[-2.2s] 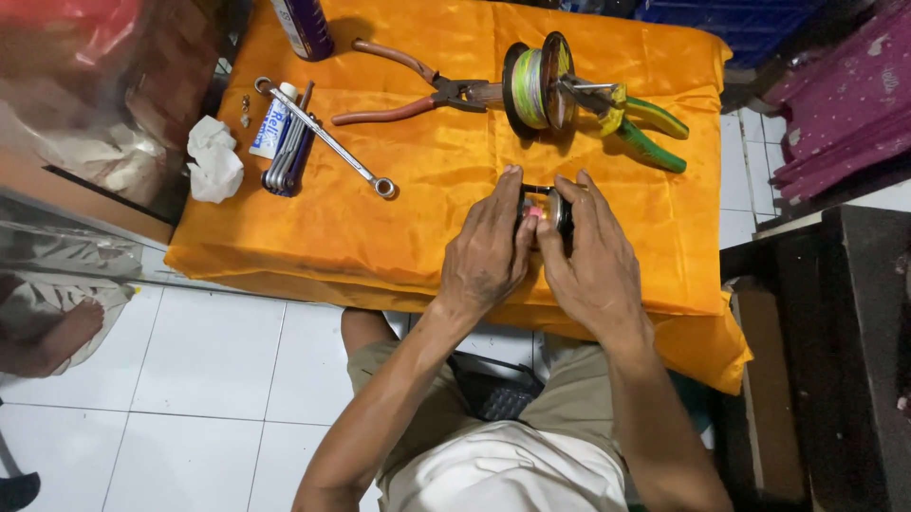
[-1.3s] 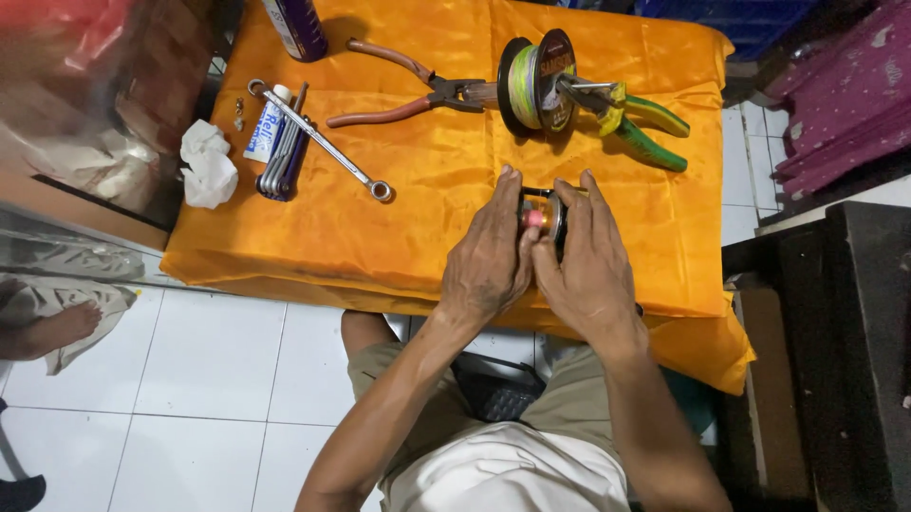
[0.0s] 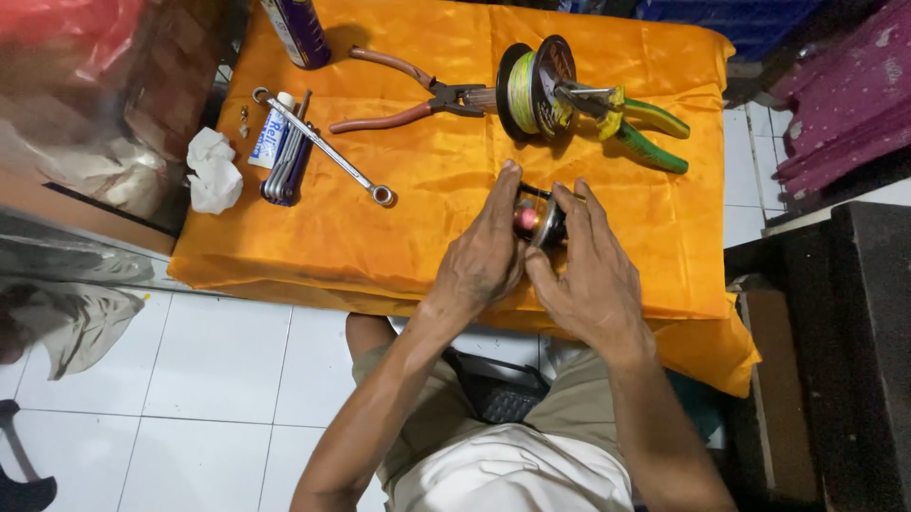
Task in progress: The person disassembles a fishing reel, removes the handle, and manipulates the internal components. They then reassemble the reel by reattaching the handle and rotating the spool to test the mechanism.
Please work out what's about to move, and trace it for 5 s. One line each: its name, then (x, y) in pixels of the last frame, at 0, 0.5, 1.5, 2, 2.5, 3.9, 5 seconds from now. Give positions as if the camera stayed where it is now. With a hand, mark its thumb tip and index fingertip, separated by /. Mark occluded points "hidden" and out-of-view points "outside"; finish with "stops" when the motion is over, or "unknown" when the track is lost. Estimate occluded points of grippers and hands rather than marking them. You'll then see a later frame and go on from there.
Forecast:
left hand: (515, 239)/(516, 172) (515, 215)/(516, 159) (494, 216)/(502, 175) (495, 227)/(503, 173) (496, 223)/(502, 178) (494, 230)/(501, 182) (490, 230)/(497, 187)
right hand: (533, 253)/(555, 185) (516, 257)/(535, 192) (511, 259)/(538, 192) (509, 258)/(527, 212) (507, 262)/(526, 210) (501, 268)/(519, 209) (504, 267)/(529, 214)

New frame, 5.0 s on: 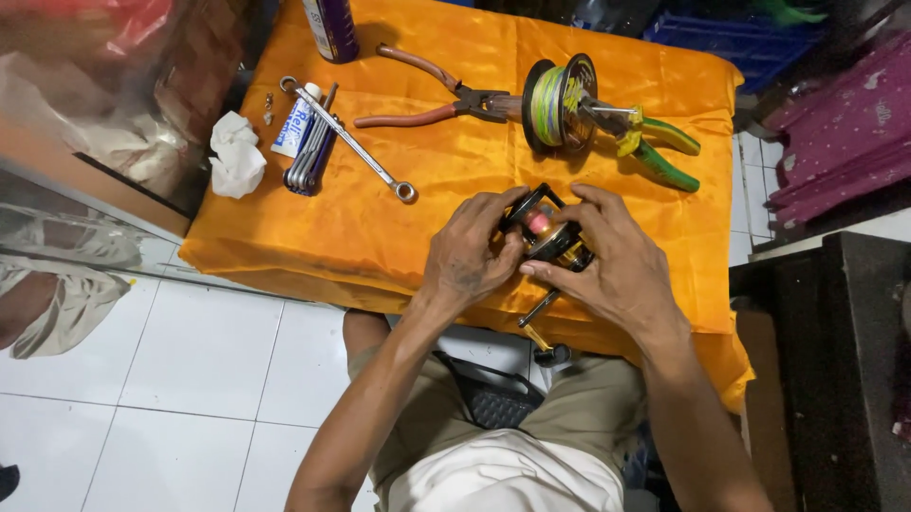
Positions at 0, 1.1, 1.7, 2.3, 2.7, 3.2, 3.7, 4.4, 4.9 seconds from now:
right hand: (526, 270)/(553, 220) (526, 273)/(555, 224) (530, 267)/(536, 242) (533, 267)/(545, 234) (530, 273)/(548, 224) (532, 266)/(539, 234) (529, 269)/(541, 230) (530, 272)/(556, 217) (526, 271)/(545, 213)

